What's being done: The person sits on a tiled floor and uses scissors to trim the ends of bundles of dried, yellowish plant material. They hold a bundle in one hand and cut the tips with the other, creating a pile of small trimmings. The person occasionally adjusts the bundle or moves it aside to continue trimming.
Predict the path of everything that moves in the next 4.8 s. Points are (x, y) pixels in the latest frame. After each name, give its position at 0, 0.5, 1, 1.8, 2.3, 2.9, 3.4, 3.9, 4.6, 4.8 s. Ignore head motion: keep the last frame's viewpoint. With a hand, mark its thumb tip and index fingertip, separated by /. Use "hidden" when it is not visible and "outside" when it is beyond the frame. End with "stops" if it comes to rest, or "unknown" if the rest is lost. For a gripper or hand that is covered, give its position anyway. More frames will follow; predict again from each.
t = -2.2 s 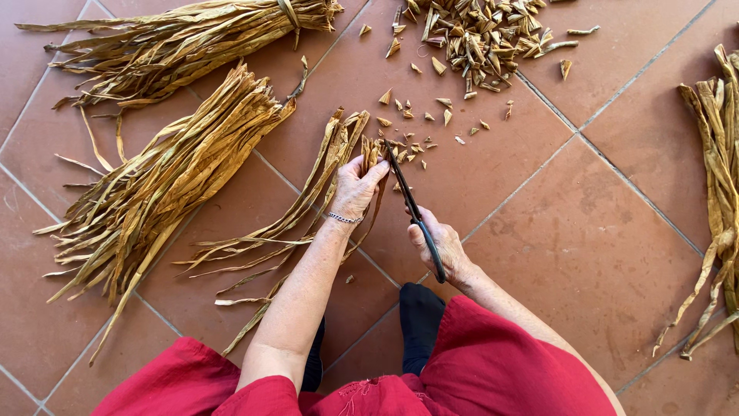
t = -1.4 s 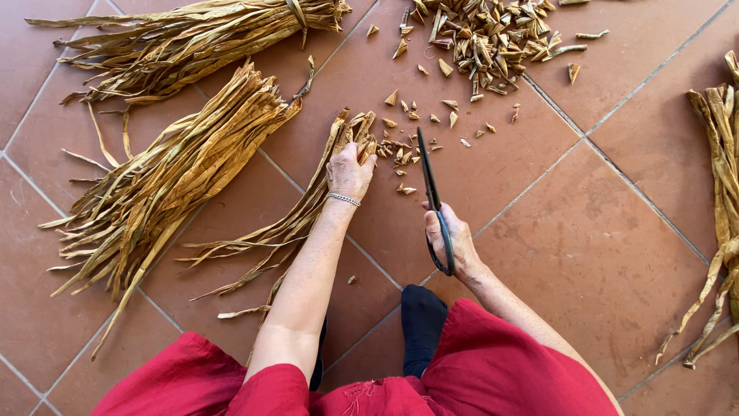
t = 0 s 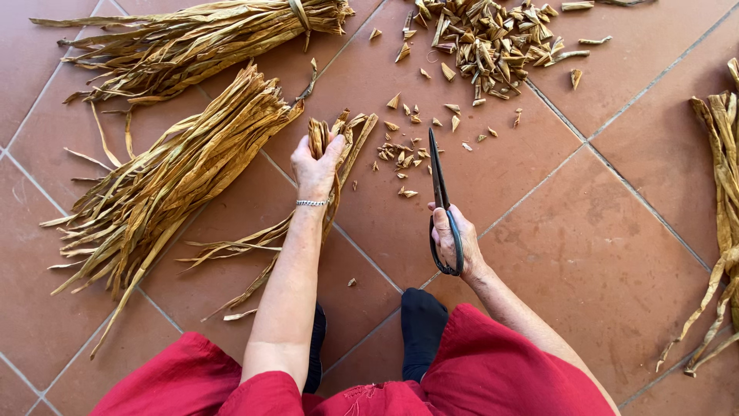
black metal scissors: (442, 201) (436, 206) (416, 204) (414, 205) (442, 193) (417, 202) (405, 201) (409, 197) stops
small bunch of dried stalks: (328, 208) (331, 190) (342, 219) (321, 216) (319, 220) (294, 217) (302, 222) (302, 230) stops
left hand: (339, 138)/(333, 140) (345, 125)/(333, 121) (376, 147)/(373, 146) (388, 154)/(385, 158) (324, 125)/(323, 130) (352, 131)/(344, 131) (363, 140)/(359, 137) (376, 145)/(375, 145) (381, 148)/(381, 148) (383, 151)/(383, 151)
right hand: (436, 211)/(429, 208) (431, 217)/(426, 212) (415, 224)/(413, 204) (412, 224)/(411, 207) (439, 203)/(429, 202) (415, 219)/(413, 206) (405, 214)/(398, 209) (406, 211)/(404, 197) stops

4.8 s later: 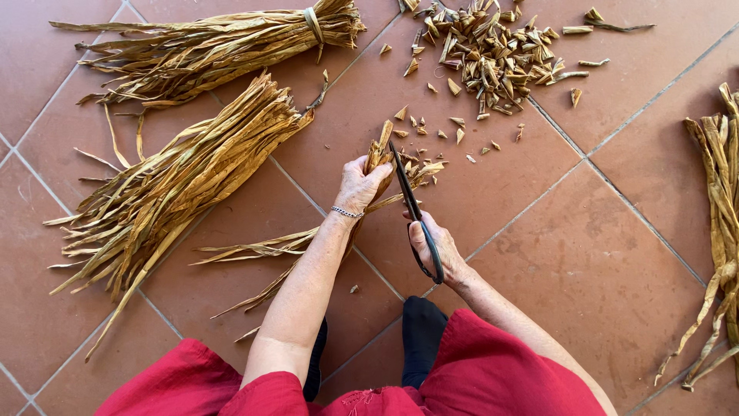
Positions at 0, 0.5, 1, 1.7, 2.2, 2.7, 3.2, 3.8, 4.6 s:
black metal scissors: (413, 209) (466, 192) (476, 169) (484, 153) (493, 152) (466, 162) (428, 206) (447, 194) (453, 197)
small bunch of dried stalks: (308, 239) (321, 231) (326, 238) (334, 241) (340, 243) (329, 244) (319, 243) (348, 248) (313, 212)
left hand: (389, 165)/(388, 165) (413, 178)/(401, 164) (416, 190)/(416, 182) (439, 192)/(437, 186) (434, 194)/(437, 188) (416, 170)/(416, 168) (394, 152)/(394, 149) (374, 151)/(375, 148) (399, 130)/(387, 128)
right hand: (413, 224)/(408, 212) (465, 199)/(447, 198) (444, 191)/(458, 175) (443, 185)/(463, 160) (454, 186)/(470, 156) (440, 191)/(454, 165) (418, 229)/(434, 197) (435, 213)/(438, 198) (449, 209)/(445, 202)

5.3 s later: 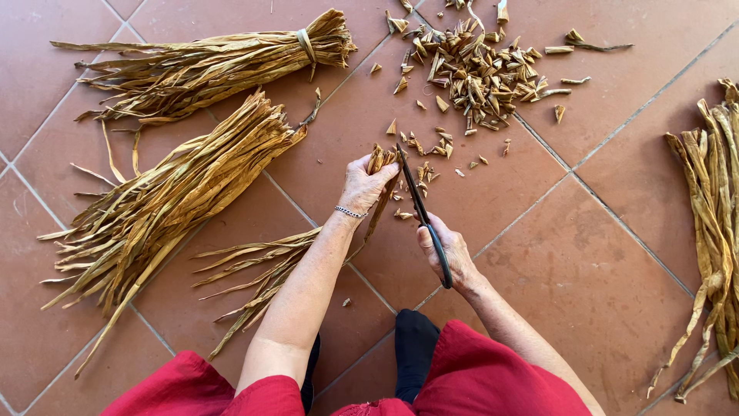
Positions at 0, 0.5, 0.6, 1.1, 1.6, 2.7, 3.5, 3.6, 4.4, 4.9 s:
black metal scissors: (421, 214) (420, 215) (426, 212) (409, 249) (469, 142) (470, 159) (422, 195) (416, 196) (416, 183) (425, 184)
small bunch of dried stalks: (306, 244) (302, 247) (295, 250) (298, 231) (306, 230) (203, 213) outside (91, 238) hidden hidden
large bundle of dried stalks: (178, 191) (178, 191) (178, 191) (178, 191) (178, 191) (178, 191) (178, 191) (178, 191) (178, 191) (156, 213)
small scatter of stalk trimmings: (424, 171) (424, 171) (424, 171) (403, 172) (427, 167) (459, 106) hidden hidden hidden hidden
left hand: (396, 164)/(396, 165) (394, 163)/(392, 167) (384, 163)/(383, 165) (309, 148)/(309, 149) (317, 155)/(318, 155) (153, 115)/(152, 118) (99, 142)/(79, 134) (169, 137)/(148, 125) (293, 169)/(254, 100) (297, 178)/(256, 122)
right hand: (419, 230)/(420, 212) (417, 230)/(418, 219) (421, 225)/(420, 218) (414, 272)/(413, 234) (461, 173)/(473, 145) (457, 183)/(466, 162) (432, 213)/(437, 182) (433, 215)/(430, 184) (440, 207)/(426, 177) (449, 209)/(436, 179)

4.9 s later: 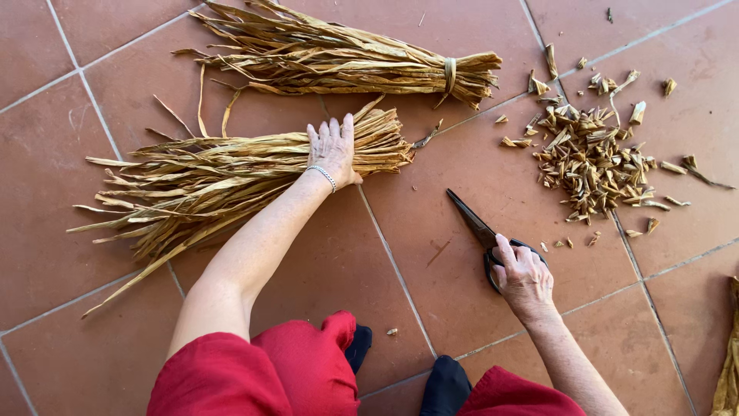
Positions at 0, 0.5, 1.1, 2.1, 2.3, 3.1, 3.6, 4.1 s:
black metal scissors: (488, 238) (491, 234) (521, 236) stops
large bundle of dried stalks: (248, 173) (252, 176) (264, 185) (253, 197) (299, 197) (350, 249) (329, 231) (313, 226)
single dried stalk strip: hidden hidden hidden (701, 128) (694, 149) (529, 140) (435, 134) (432, 159)
left hand: (360, 182)/(346, 112) (360, 166)/(352, 132) (380, 171)/(370, 145) (341, 161)/(328, 122) (347, 150)/(342, 121) (387, 206)/(406, 155) (364, 165)/(372, 122) (374, 148)/(375, 115)
right hand: (495, 268)/(498, 237) (503, 261)/(508, 239) (422, 162)/(429, 157) outside outside (433, 145)/(440, 125) (460, 157)/(456, 149) (458, 189)/(462, 175)

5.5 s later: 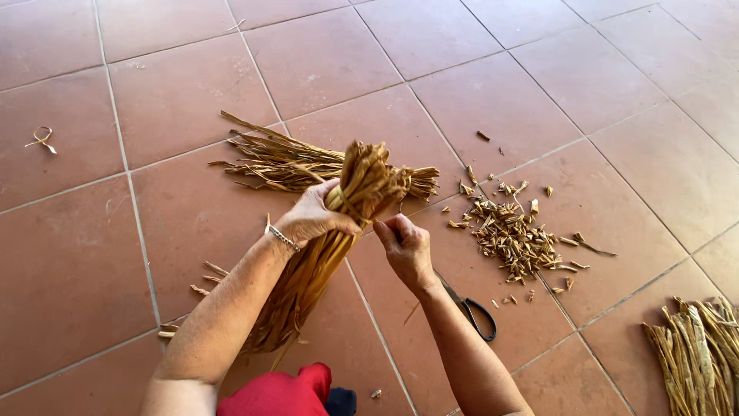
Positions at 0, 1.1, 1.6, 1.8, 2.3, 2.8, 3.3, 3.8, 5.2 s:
large bundle of dried stalks: (315, 254) (307, 278) (263, 266) (257, 283) (255, 284) stops
single dried stalk strip: (352, 209) (354, 205) hidden hidden hidden hidden (350, 253) (350, 252) (353, 261)
left hand: (358, 230)/(364, 194) (363, 229)/(347, 189) (349, 261)/(348, 231) (356, 273)/(353, 245) (351, 253)/(355, 242) (356, 252)/(352, 237) (349, 259)/(351, 243) (344, 254)/(342, 242) (347, 257)/(343, 255)
right hand: (379, 225)/(384, 231) (356, 230)/(356, 226) (356, 255)/(358, 252) (356, 266)/(359, 261) (360, 261)/(362, 257) (361, 261)/(361, 257) (356, 255)/(357, 251) (355, 254)/(360, 246) (363, 265)/(364, 261)

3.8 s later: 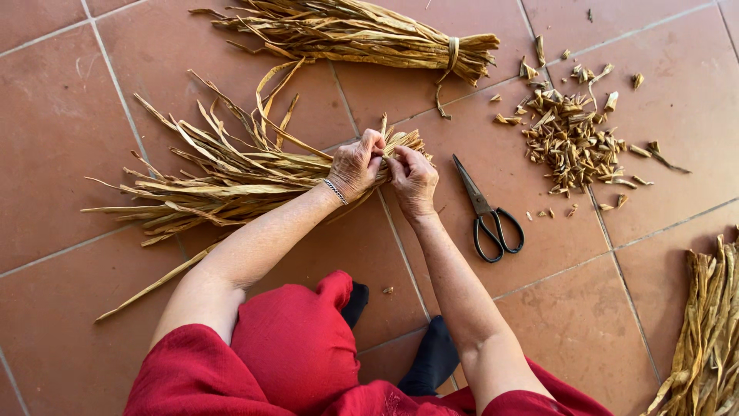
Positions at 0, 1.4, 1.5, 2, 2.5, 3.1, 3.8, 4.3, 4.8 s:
left hand: (378, 156)/(378, 142) (380, 158)/(376, 155) (378, 156)/(373, 152) (378, 157)/(373, 156) (389, 151)/(384, 142) (384, 161)/(387, 140) (382, 159)/(385, 143) (385, 164)/(386, 159) (387, 173)/(384, 165)
right hand: (390, 157)/(398, 149) (397, 170)/(399, 165) (398, 170)/(400, 167) (403, 179)/(406, 176) (395, 159)/(399, 153) (391, 155)/(392, 151) (392, 159)/(393, 155) (393, 165)/(395, 175) (392, 161)/(395, 171)

